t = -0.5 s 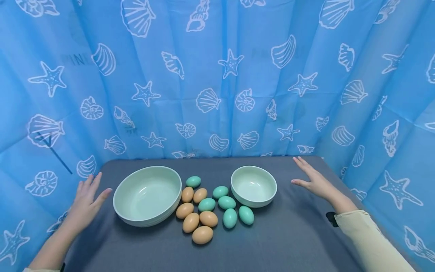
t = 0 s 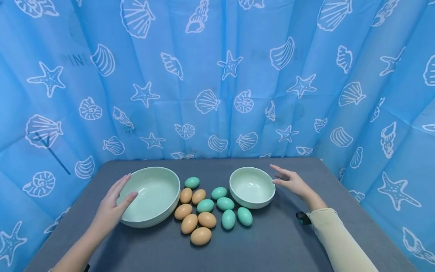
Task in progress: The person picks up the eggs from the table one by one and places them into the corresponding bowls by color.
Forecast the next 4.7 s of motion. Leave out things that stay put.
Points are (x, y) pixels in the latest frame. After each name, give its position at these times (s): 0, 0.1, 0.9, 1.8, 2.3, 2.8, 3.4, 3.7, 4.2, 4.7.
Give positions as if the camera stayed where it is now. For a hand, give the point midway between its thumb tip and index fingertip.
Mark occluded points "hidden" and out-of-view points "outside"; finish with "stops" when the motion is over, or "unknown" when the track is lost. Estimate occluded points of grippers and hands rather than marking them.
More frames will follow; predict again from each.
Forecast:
green egg: (228, 219) (228, 219) (228, 219) (228, 219) (228, 219) (228, 220) (229, 219) (229, 219) (230, 216) (230, 204)
left hand: (138, 183) (142, 184) (192, 198) (227, 214) (234, 219) (235, 223) (237, 223) (238, 222) (238, 216) (238, 204)

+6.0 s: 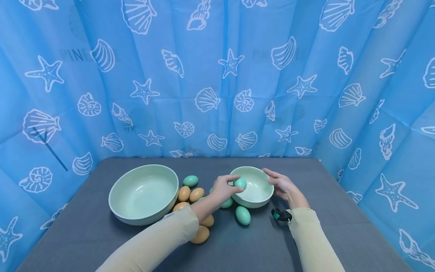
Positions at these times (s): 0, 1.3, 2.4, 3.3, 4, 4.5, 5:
green egg: (240, 184) (253, 190) (251, 194) stops
left hand: (247, 183) (260, 189) (259, 189) (251, 179) (233, 197) (240, 210) (249, 219)

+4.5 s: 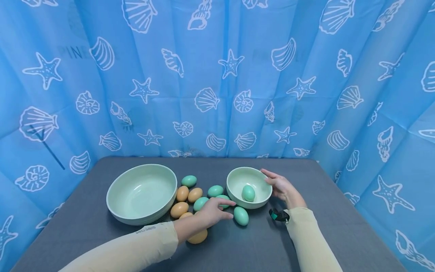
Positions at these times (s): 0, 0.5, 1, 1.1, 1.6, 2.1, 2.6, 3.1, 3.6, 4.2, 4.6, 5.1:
green egg: (241, 216) (241, 216) (243, 217) (244, 217) (243, 217) (241, 215) (239, 207) (239, 194) (245, 190) (256, 194) stops
left hand: (239, 211) (248, 220) (252, 217) (253, 217) (252, 217) (251, 216) (250, 207) (249, 192) (255, 190) (267, 194) (268, 195) (266, 198)

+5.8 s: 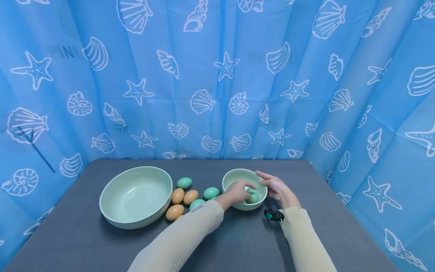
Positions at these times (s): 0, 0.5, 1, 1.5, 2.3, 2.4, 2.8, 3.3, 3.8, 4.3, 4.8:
green egg: (196, 204) hidden hidden hidden (199, 204) (199, 204) (198, 201) (199, 201) (202, 197) (209, 194) (217, 189)
left hand: (259, 195) (251, 189) (233, 193) (219, 199) (205, 204) (206, 203) (204, 201) (208, 203) (211, 197) (217, 193) (225, 188)

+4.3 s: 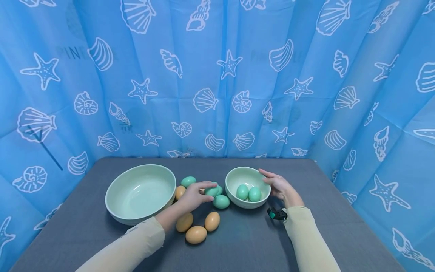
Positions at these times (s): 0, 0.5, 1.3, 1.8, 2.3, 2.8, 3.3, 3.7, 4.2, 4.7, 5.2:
green egg: (211, 192) (219, 187) (231, 186) (242, 189) (248, 193) (252, 197) (251, 197) stops
left hand: (220, 191) (227, 186) (239, 185) (251, 189) (256, 194) (261, 198) (257, 198) (256, 196) (248, 186) (234, 187) (222, 186)

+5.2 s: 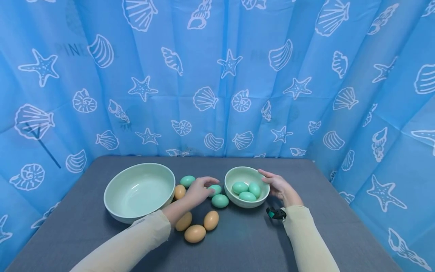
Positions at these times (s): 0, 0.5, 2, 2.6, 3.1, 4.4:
green egg: (187, 181) (187, 181) (198, 179) (199, 175) (203, 173) (220, 178)
left hand: (221, 186) (205, 174) (202, 178) (206, 172) (209, 171) (226, 176)

